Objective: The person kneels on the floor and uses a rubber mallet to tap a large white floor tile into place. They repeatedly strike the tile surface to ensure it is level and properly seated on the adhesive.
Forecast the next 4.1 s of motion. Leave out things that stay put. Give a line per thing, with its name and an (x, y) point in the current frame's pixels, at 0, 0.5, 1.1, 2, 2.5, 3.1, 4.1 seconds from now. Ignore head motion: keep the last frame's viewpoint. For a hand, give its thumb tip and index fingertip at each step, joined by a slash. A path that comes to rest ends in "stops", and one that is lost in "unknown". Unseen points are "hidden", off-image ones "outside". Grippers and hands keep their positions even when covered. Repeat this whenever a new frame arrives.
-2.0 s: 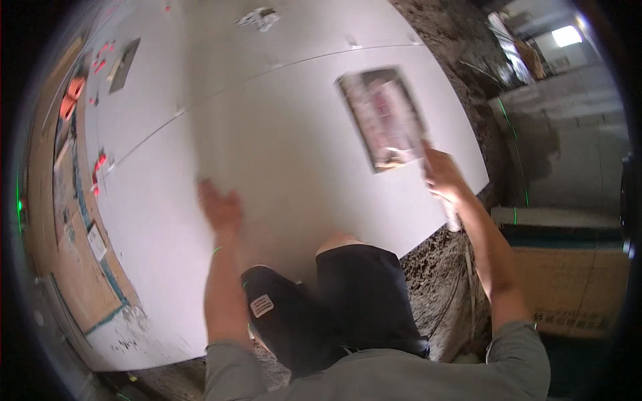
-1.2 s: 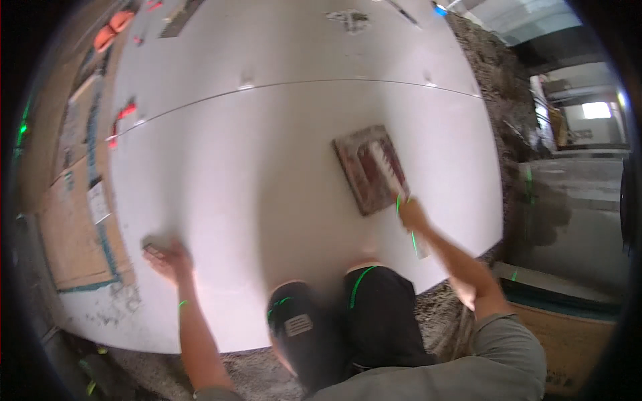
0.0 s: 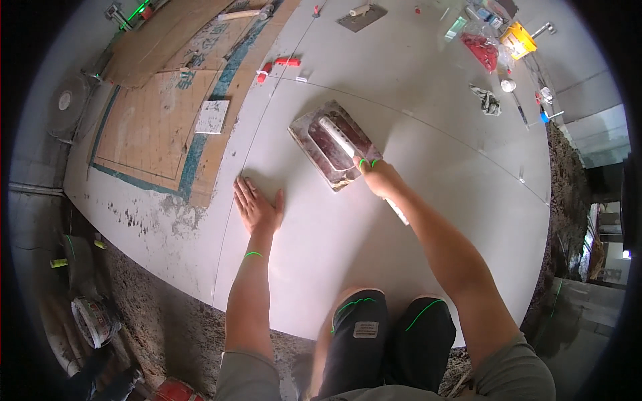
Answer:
flat rubber tile beater with handle: (338, 146) (475, 183) (441, 171) (485, 162) (378, 161) (388, 202) (501, 276)
right hand: (358, 161)/(374, 187) (505, 241)/(494, 260) (453, 184)/(448, 207) (498, 214)/(486, 227) (391, 169)/(397, 195) (414, 225)/(422, 236) (498, 289)/(486, 297)

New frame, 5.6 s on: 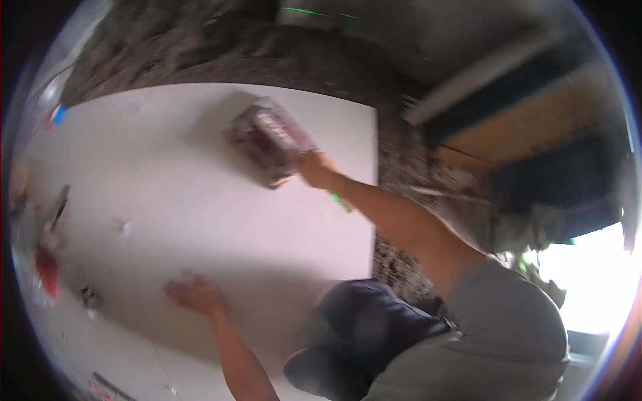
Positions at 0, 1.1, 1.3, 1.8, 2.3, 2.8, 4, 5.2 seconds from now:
flat rubber tile beater with handle: (274, 142) (192, 105) (156, 74) (184, 124) (164, 86) (203, 107) (394, 151) (307, 80)
left hand: (194, 273)/(169, 284) (173, 255)/(144, 266) (173, 254)/(144, 265) (175, 238)/(143, 241) (172, 189)/(141, 192) (171, 190)/(141, 192) (168, 194)/(138, 193) unknown
right hand: (287, 155)/(299, 164) (236, 105)/(247, 124) (211, 64)/(227, 88) (208, 132)/(234, 143) (216, 78)/(236, 108) (260, 105)/(271, 130) (365, 176)/(352, 190) (294, 108)/(288, 141)

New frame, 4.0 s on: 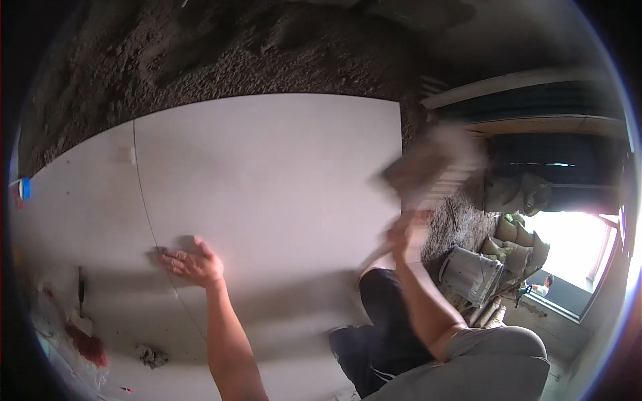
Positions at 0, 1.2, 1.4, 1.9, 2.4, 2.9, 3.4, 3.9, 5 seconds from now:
flat rubber tile beater with handle: (429, 172) (368, 124) (253, 169) (241, 177) (270, 158) (259, 161) (233, 175) (258, 163) (231, 191)
blue-based height gauge with ruler: (23, 188) (23, 188) (23, 188) (23, 188) (23, 188) (23, 188) (23, 188) (23, 188) (54, 239)
right hand: (410, 206)/(396, 216) (387, 203)/(368, 217) (279, 190)/(297, 209) (271, 198)/(284, 197) (301, 203)/(311, 209) (322, 190)/(328, 200) (266, 193)/(282, 198) (287, 185)/(299, 195) (70, 230)/(66, 224)

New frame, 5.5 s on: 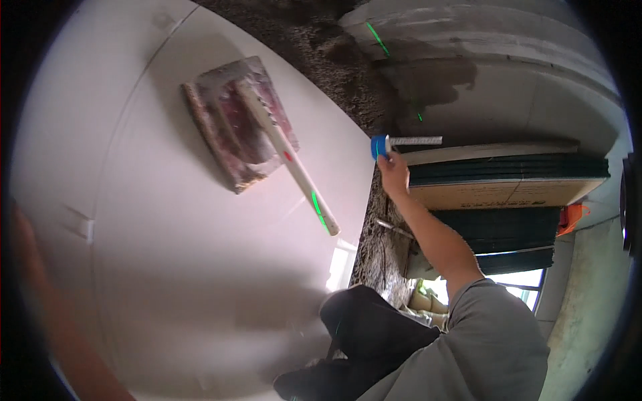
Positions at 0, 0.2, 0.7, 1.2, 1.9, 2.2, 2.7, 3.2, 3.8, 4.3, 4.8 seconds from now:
flat rubber tile beater with handle: (246, 124) (246, 124) (246, 124) (246, 124) (318, 234) (294, 205) (332, 244) (335, 249) (335, 249) (359, 245) (342, 225)
blue-based height gauge with ruler: (383, 146) (375, 157) stops
right hand: (378, 156)/(386, 154) (370, 166)/(377, 160) (329, 245)/(336, 225) (266, 151)/(251, 152) (332, 250)/(329, 242) (308, 227)/(301, 212) (339, 254)/(339, 254) (367, 222)/(366, 217) (348, 197)/(347, 193) (379, 254)/(368, 261) (357, 241)/(346, 243)

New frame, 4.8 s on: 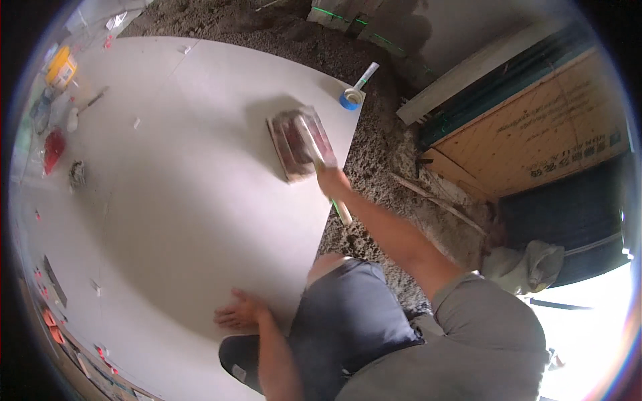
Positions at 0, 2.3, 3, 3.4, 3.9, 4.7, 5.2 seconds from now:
flat rubber tile beater with handle: (303, 144) (282, 211) (252, 214) (251, 118) (227, 159) (209, 265) (168, 240)
left hand: (231, 289)/(214, 313) (236, 296)/(218, 316) (243, 288)/(219, 299) (239, 354)/(231, 369) stops
right hand: (313, 154)/(319, 171) (302, 219)/(300, 229) (282, 227)/(290, 219) (319, 188)/(327, 203) (299, 227)/(313, 234) (224, 263)/(248, 255) (176, 235)/(190, 240)

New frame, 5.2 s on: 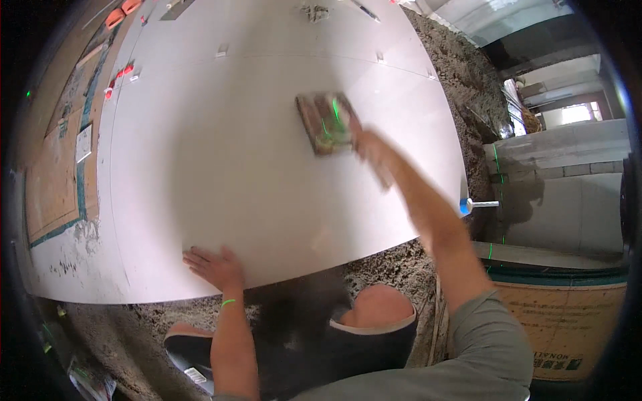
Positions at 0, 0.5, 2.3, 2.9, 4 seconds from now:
flat rubber tile beater with handle: (329, 124) (311, 166) (259, 215) (308, 168) (352, 175)
left hand: (221, 245)/(191, 248) (224, 243)/(195, 246) (204, 266)/(174, 269) unknown
right hand: (355, 131)/(353, 146) (340, 179)/(349, 199) (303, 227)/(320, 236) (379, 208)/(380, 222) (368, 188)/(361, 189)

